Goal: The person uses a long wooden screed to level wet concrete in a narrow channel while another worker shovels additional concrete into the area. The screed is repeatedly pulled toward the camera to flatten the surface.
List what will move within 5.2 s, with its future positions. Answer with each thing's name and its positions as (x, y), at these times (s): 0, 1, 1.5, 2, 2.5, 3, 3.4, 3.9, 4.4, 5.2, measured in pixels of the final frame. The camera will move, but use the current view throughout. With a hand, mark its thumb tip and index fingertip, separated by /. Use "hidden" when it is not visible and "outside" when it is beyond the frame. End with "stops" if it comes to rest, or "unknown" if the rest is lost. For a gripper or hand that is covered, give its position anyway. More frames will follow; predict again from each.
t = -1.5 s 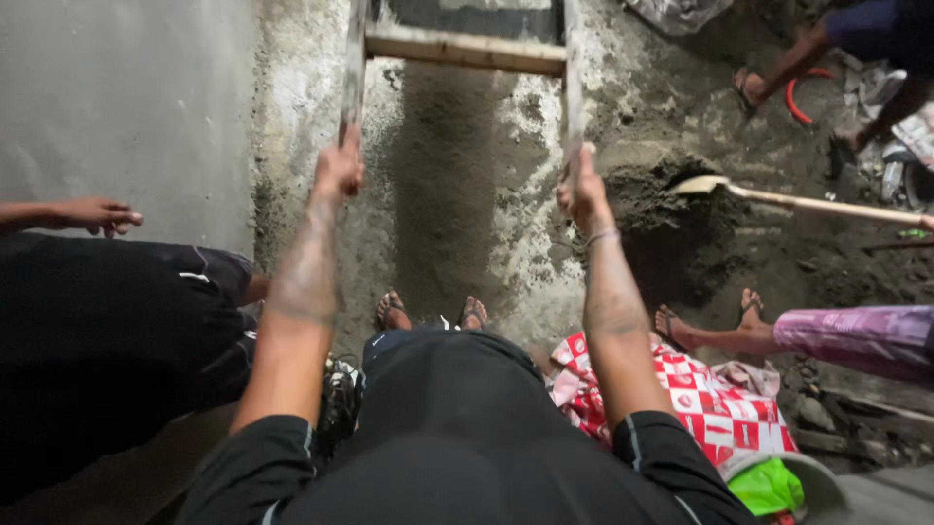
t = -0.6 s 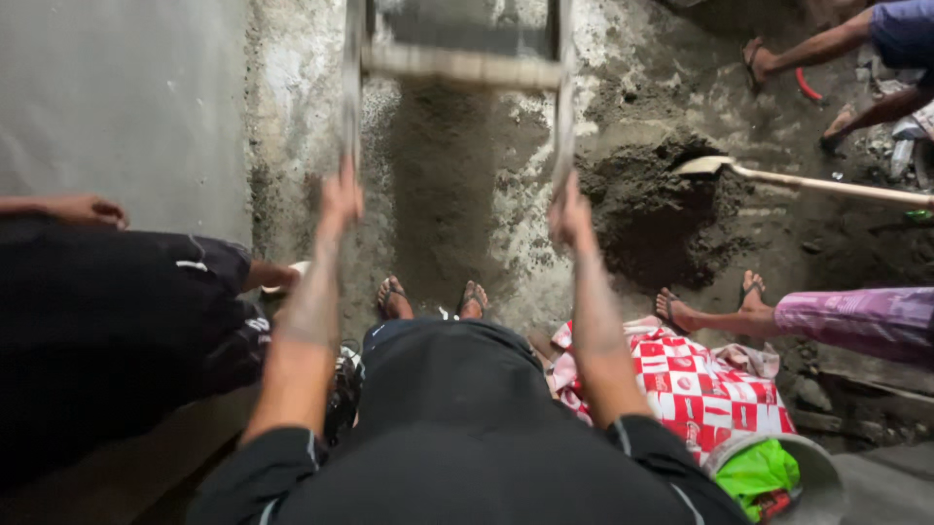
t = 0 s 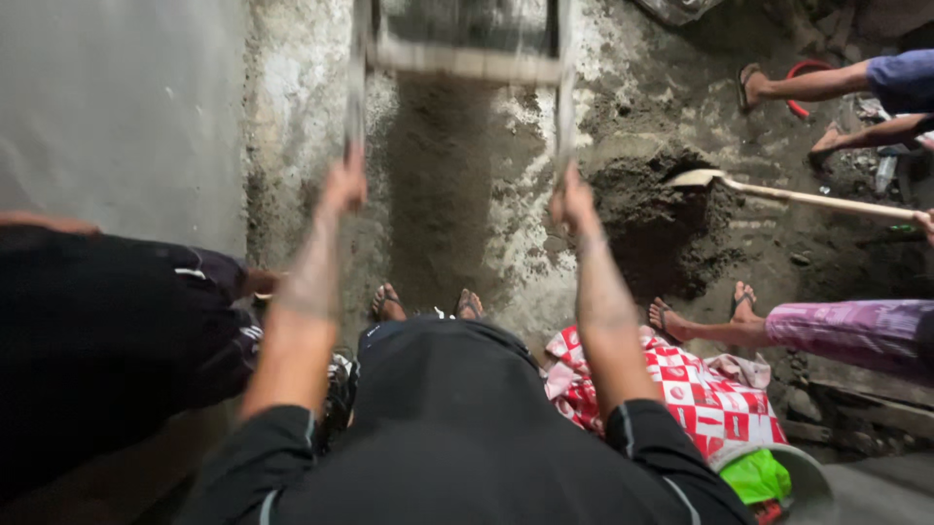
wooden-framed mesh sand sieve: (464, 29) (456, 36) (451, 70) (381, 62) (471, 64) (500, 64) (373, 42) (761, 54) (556, 64) (472, 56)
left hand: (360, 146)/(368, 184) (347, 132)/(359, 166) (353, 220)/(358, 246) (255, 208)/(258, 236) (388, 240)/(392, 265) (424, 232)/(422, 257) (277, 233)/(274, 257) (668, 255)/(622, 250) (459, 238)/(442, 238) (382, 243)/(387, 273)
right hand: (574, 159)/(550, 202) (562, 153)/(551, 176) (520, 252)/(525, 257) (447, 256)/(454, 265) (540, 259)/(551, 268) (566, 248)/(579, 244) (449, 251)/(459, 253) (774, 259)/(784, 264) (582, 264)/(584, 275) (559, 250)/(538, 281)

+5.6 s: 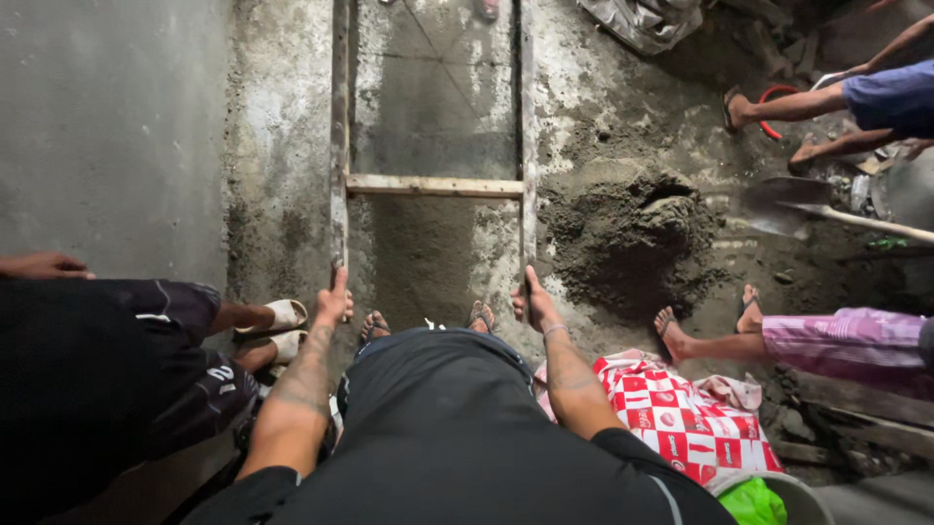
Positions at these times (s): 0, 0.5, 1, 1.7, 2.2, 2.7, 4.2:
wooden-framed mesh sand sieve: (435, 82) (432, 81) (448, 83) (437, 84) (440, 87) (438, 84) (442, 54)
left hand: (347, 264)/(353, 295) (338, 252)/(345, 282) (355, 254)/(361, 283) (349, 253)/(356, 281) (352, 253)/(359, 280) (350, 257)/(357, 283) (334, 179)/(352, 220)
right hand: (529, 265)/(510, 294) (522, 258)/(504, 286) (538, 261)/(519, 288) (533, 255)/(515, 280) (536, 255)/(519, 282) (533, 256)/(517, 283) (560, 176)/(545, 207)

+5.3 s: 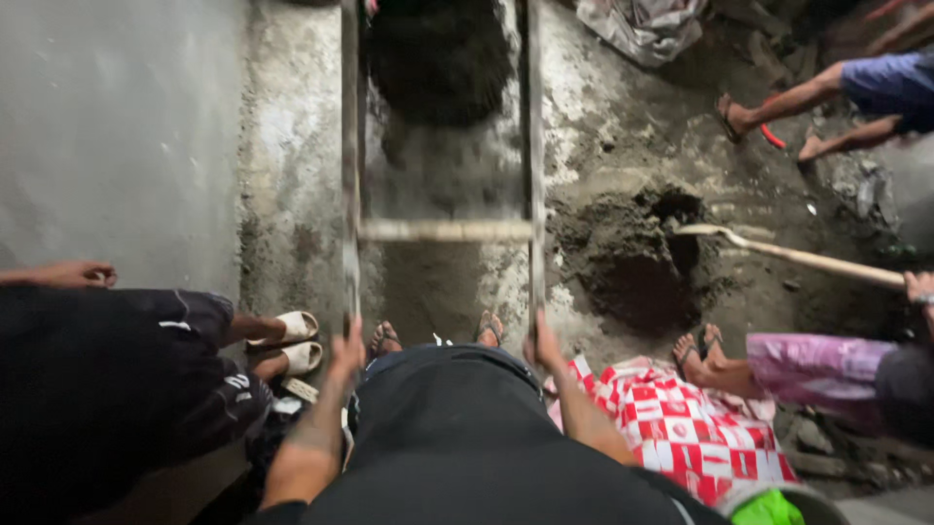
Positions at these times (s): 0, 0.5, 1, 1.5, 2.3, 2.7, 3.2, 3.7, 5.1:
wooden-framed mesh sand sieve: (444, 102) (445, 58) (443, 93) (432, 83) (443, 74) (441, 67) (441, 89) (437, 35) (437, 101)
left hand: (359, 312)/(366, 354) (344, 166)/(353, 202) (353, 298)/(364, 343) (345, 281)/(354, 310) (353, 257)/(357, 284) (362, 257)/(364, 271) (349, 285)/(358, 324) (333, 146)/(343, 189) (354, 293)/(360, 332)
right hand: (540, 308)/(525, 337) (557, 177)/(545, 198) (534, 304)/(520, 318) (538, 276)/(522, 304) (550, 254)/(528, 280) (543, 256)/(523, 277) (545, 284)/(533, 293) (554, 159)/(539, 184) (532, 295)/(519, 306)

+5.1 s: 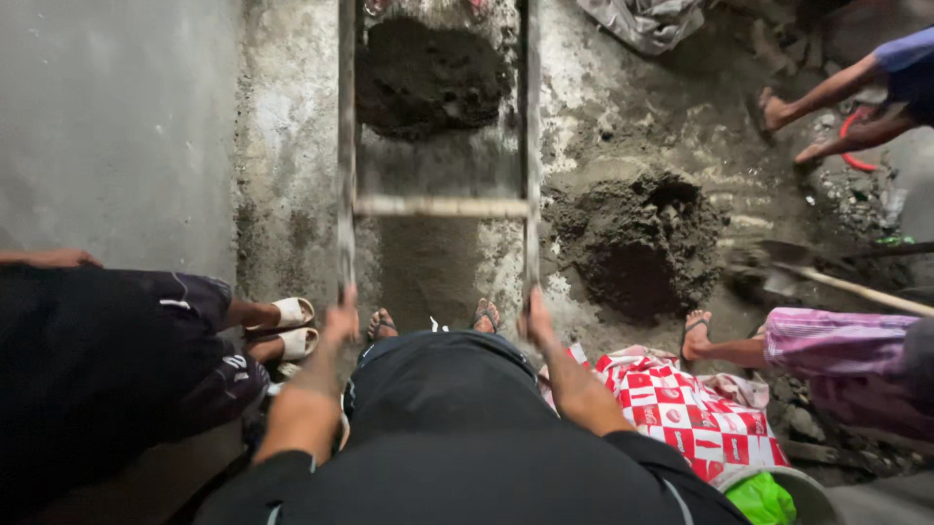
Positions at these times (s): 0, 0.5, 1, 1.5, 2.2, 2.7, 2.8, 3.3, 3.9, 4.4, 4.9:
wooden-framed mesh sand sieve: (439, 90) (441, 80) (438, 37) (444, 92) (442, 76) (444, 50) (442, 35) (442, 98) (445, 91) (447, 55) (443, 108)
left hand: (355, 284)/(361, 322) (352, 264)/(357, 297) (345, 187)/(351, 225) (354, 320)/(366, 361) (351, 271)/(356, 299) (347, 170)/(355, 213) (339, 131)/(346, 165) (357, 304)/(367, 341) (346, 260)/(359, 288) (344, 190)/(349, 229) (354, 322)/(366, 362)
right hand: (532, 287)/(519, 298) (539, 257)/(534, 274) (544, 191)/(529, 213) (539, 330)/(528, 336) (542, 266)/(524, 293) (550, 178)/(538, 211) (568, 133)/(547, 168) (538, 309)/(520, 337) (547, 254)/(534, 277) (550, 192)/(534, 215) (541, 325)/(521, 353)

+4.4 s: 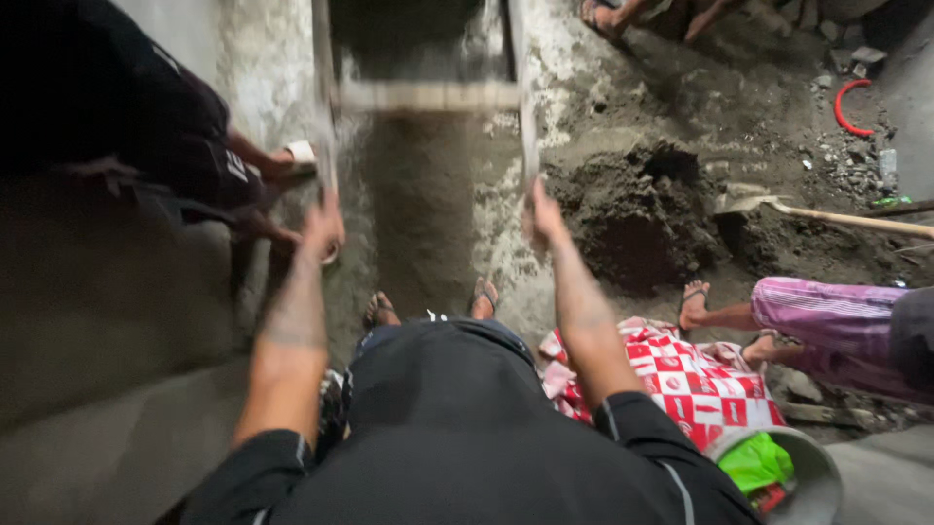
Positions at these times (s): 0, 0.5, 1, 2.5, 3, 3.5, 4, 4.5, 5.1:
wooden-framed mesh sand sieve: (423, 47) (424, 100) (427, 44) (425, 38) (431, 66) (422, 37) (424, 78) (421, 35) (426, 65)
left hand: (329, 188)/(337, 227) (349, 318)/(364, 357) (327, 136)/(337, 176) (345, 231)/(358, 264) (349, 270)/(358, 303) (328, 153)/(341, 200) (343, 306)/(353, 344) (313, 131)/(323, 167) (345, 265)/(361, 304)
right hand: (535, 178)/(521, 202) (534, 311)/(516, 339) (561, 121)/(536, 142) (534, 225)/(518, 261) (537, 261)/(522, 278) (530, 148)/(522, 184) (517, 325)/(527, 296) (562, 123)/(532, 158) (535, 249)/(518, 290)

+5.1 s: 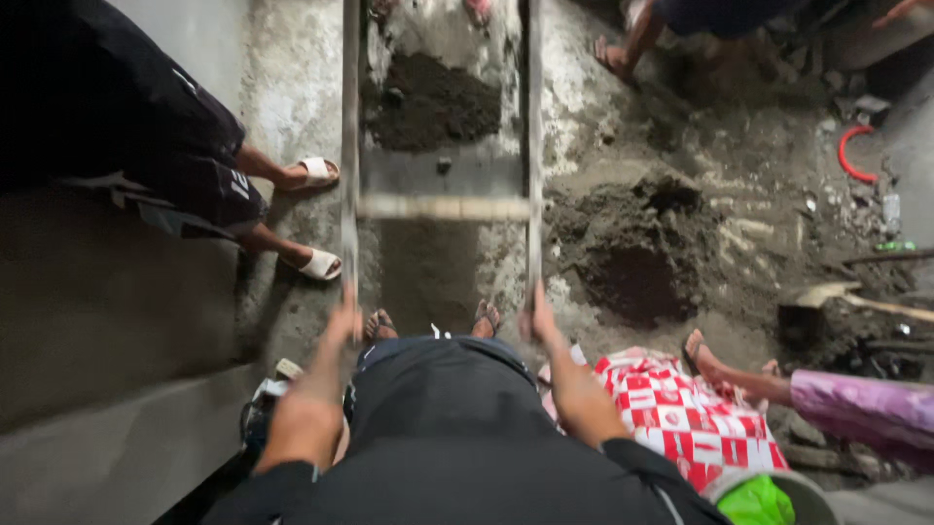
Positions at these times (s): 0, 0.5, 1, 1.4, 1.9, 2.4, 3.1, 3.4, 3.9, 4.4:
wooden-framed mesh sand sieve: (444, 90) (438, 92) (441, 61) (443, 100) (437, 46) (434, 98) (444, 90) (440, 94) (439, 52) (447, 81)
left hand: (352, 279)/(364, 318) (345, 269)/(355, 299) (344, 191)/(355, 237) (351, 300)/(363, 332) (343, 178)/(340, 196) (337, 307)/(344, 346) (354, 243)/(361, 284) (354, 315)/(360, 354) (349, 205)/(354, 228) (356, 282)/(370, 319)
right hand: (541, 274)/(521, 313) (537, 269)/(522, 291) (546, 201)/(529, 231) (539, 308)/(536, 300) (539, 183)/(528, 210) (524, 320)/(501, 349) (549, 234)/(534, 257) (535, 314)/(531, 317) (551, 195)/(536, 211) (539, 288)/(519, 310)

